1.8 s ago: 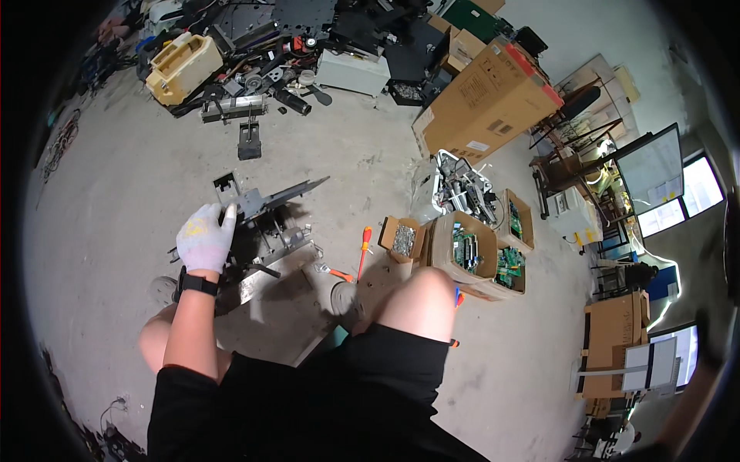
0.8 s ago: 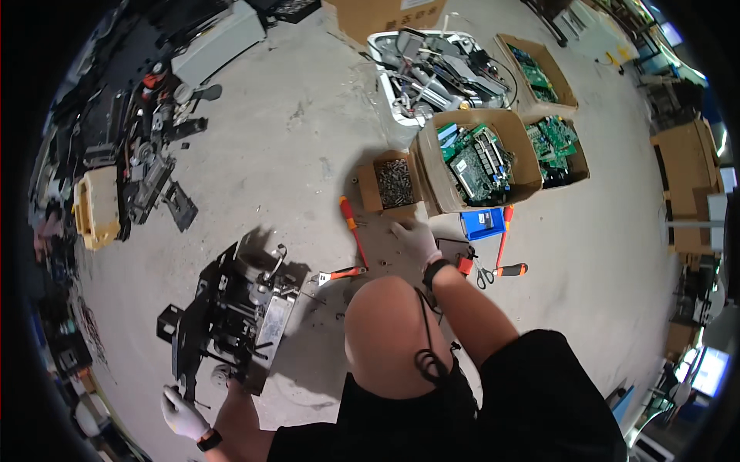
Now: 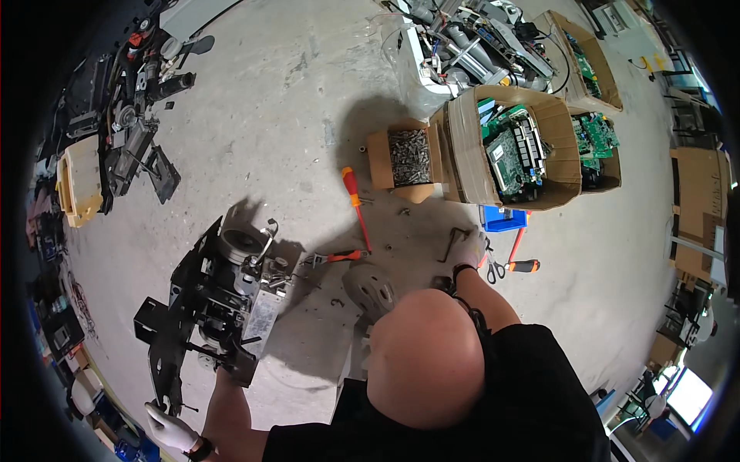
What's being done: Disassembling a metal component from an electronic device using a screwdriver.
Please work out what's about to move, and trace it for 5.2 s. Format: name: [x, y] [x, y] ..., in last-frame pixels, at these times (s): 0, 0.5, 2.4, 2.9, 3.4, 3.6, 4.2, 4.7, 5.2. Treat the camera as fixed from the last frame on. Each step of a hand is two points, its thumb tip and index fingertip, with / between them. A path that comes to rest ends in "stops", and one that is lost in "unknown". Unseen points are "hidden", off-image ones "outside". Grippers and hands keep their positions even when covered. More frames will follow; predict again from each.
metal chassis assembly: [214, 306] [214, 317] [210, 320] [197, 380] [197, 400] [190, 396] [180, 400] [171, 407] [173, 404]
black L-shaped hex key: [450, 243] [450, 251] hidden hidden hidden outside hidden hidden hidden
left hand: [146, 404]/[150, 402] [153, 403]/[165, 401] [149, 395]/[159, 393] [156, 394]/[160, 389] [160, 398]/[164, 391] [162, 397]/[166, 391] [165, 407]/[167, 402] stops
right hand: [462, 235]/[470, 231] [464, 230]/[469, 228] [439, 229]/[439, 232] unknown

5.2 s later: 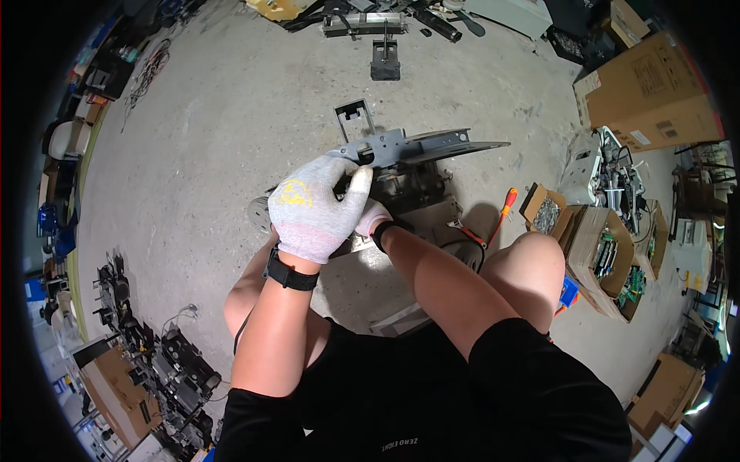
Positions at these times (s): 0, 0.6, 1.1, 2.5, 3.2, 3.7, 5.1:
metal chassis assembly: [388, 179] [381, 175] [404, 176] [421, 159] [399, 184] [396, 187] [435, 186]
orange-handled adjustable wrench: [468, 233] [468, 233] [468, 233] [476, 222] [528, 191] [517, 201] [452, 265]
left hand: [365, 171]/[352, 173] [362, 168]/[349, 172] [356, 178]/[351, 177] [342, 160]/[343, 162] [356, 157]/[339, 163] [353, 157]/[339, 163] [365, 172]/[356, 172]
right hand: [350, 213]/[352, 214] [353, 228]/[355, 226] [354, 232]/[361, 223] [472, 230]/[475, 224] [522, 183]/[508, 190] [513, 188]/[497, 193] [404, 236]/[405, 228]

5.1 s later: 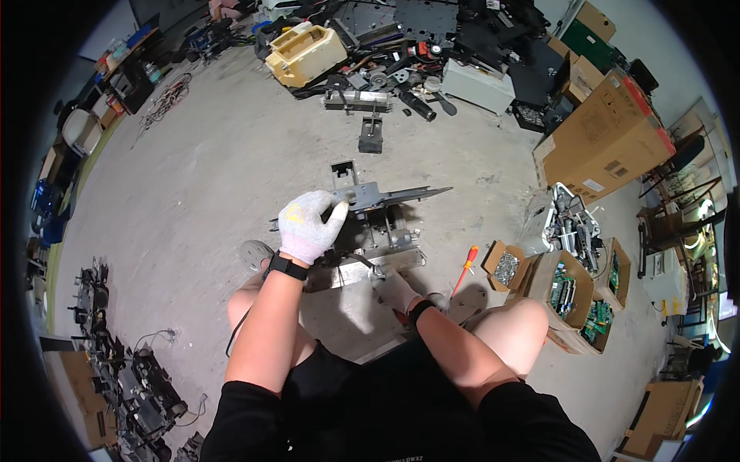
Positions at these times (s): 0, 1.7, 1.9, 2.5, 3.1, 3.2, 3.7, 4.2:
metal chassis assembly: [364, 225] [301, 256] [302, 254] [320, 232] [323, 231] [329, 228] stops
orange-handled adjustable wrench: [391, 297] [309, 313] [307, 310] [290, 308] [286, 288] stops
left hand: [317, 217]/[311, 219] [297, 224]/[302, 220] [299, 223]/[303, 220] [298, 224]/[304, 217] [291, 239]/[291, 228] [295, 234]/[295, 223] unknown
right hand: [353, 286]/[353, 281] [313, 293]/[314, 301] [312, 289]/[312, 299] [289, 295]/[292, 291] [277, 303]/[275, 304] [285, 300]/[282, 300] [294, 289]/[292, 295] [292, 293]/[289, 299]

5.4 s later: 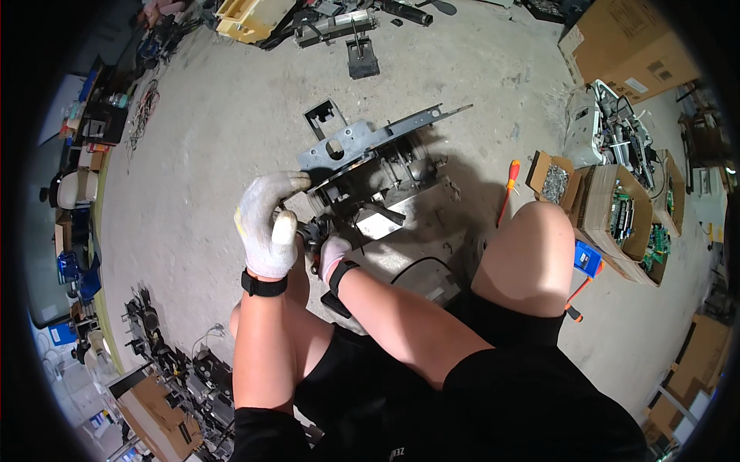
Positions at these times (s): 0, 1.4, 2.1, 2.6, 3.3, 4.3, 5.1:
metal chassis assembly: [361, 177] [356, 175] [353, 176] [329, 181] [306, 203] [316, 202] [339, 189]
orange-handled adjustable wrench: [312, 245] [300, 242] [303, 243] [273, 253] hidden hidden hidden
left hand: [297, 211]/[302, 185] [289, 221]/[293, 197] [285, 227]/[288, 202] [262, 239]/[265, 215] [296, 222]/[293, 202] stops
right hand: [327, 229]/[313, 239] [318, 238]/[306, 239] [316, 241]/[306, 250] [281, 245]/[272, 242] [331, 229]/[327, 215] [308, 215]/[304, 199] [299, 233]/[299, 215]

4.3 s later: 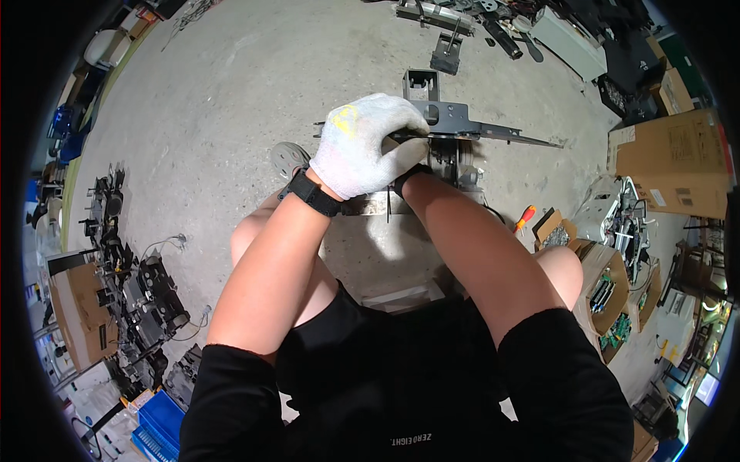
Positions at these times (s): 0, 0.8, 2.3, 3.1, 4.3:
metal chassis assembly: [437, 144] [456, 147] [450, 148] [431, 156] [434, 153]
right hand: [357, 157]/[359, 140] [338, 169]/[345, 153] [360, 182]/[366, 182] [397, 186]/[391, 199] [380, 201]/[376, 197]

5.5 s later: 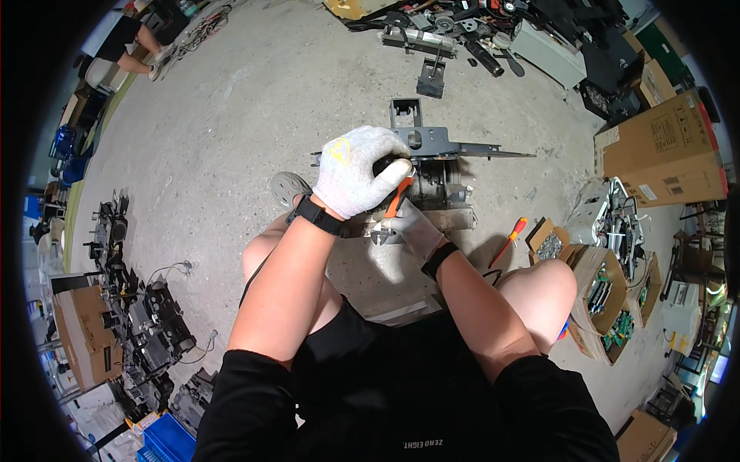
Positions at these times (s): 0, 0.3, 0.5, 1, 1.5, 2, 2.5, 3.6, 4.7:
metal chassis assembly: [419, 173] [421, 173] [422, 173] [424, 172] [419, 172] [419, 172] [418, 174] [414, 174] [438, 170]
orange-handled adjustable wrench: [393, 208] [393, 206] [394, 207] [394, 206] hidden hidden hidden hidden [349, 247]
left hand: [403, 165]/[402, 153] [403, 164]/[404, 153] [403, 165]/[404, 153] [405, 165]/[405, 153] [401, 159]/[404, 150] [408, 159]/[407, 150] [401, 162]/[404, 152] [383, 164]/[392, 156] [405, 172]/[403, 157]
right hand: [383, 216]/[381, 211] [382, 221]/[384, 198] [384, 221]/[383, 198] [380, 220]/[383, 202] [378, 196]/[376, 187] [369, 200]/[372, 185] [351, 191]/[346, 178] [335, 206]/[339, 190] [357, 233]/[356, 234]

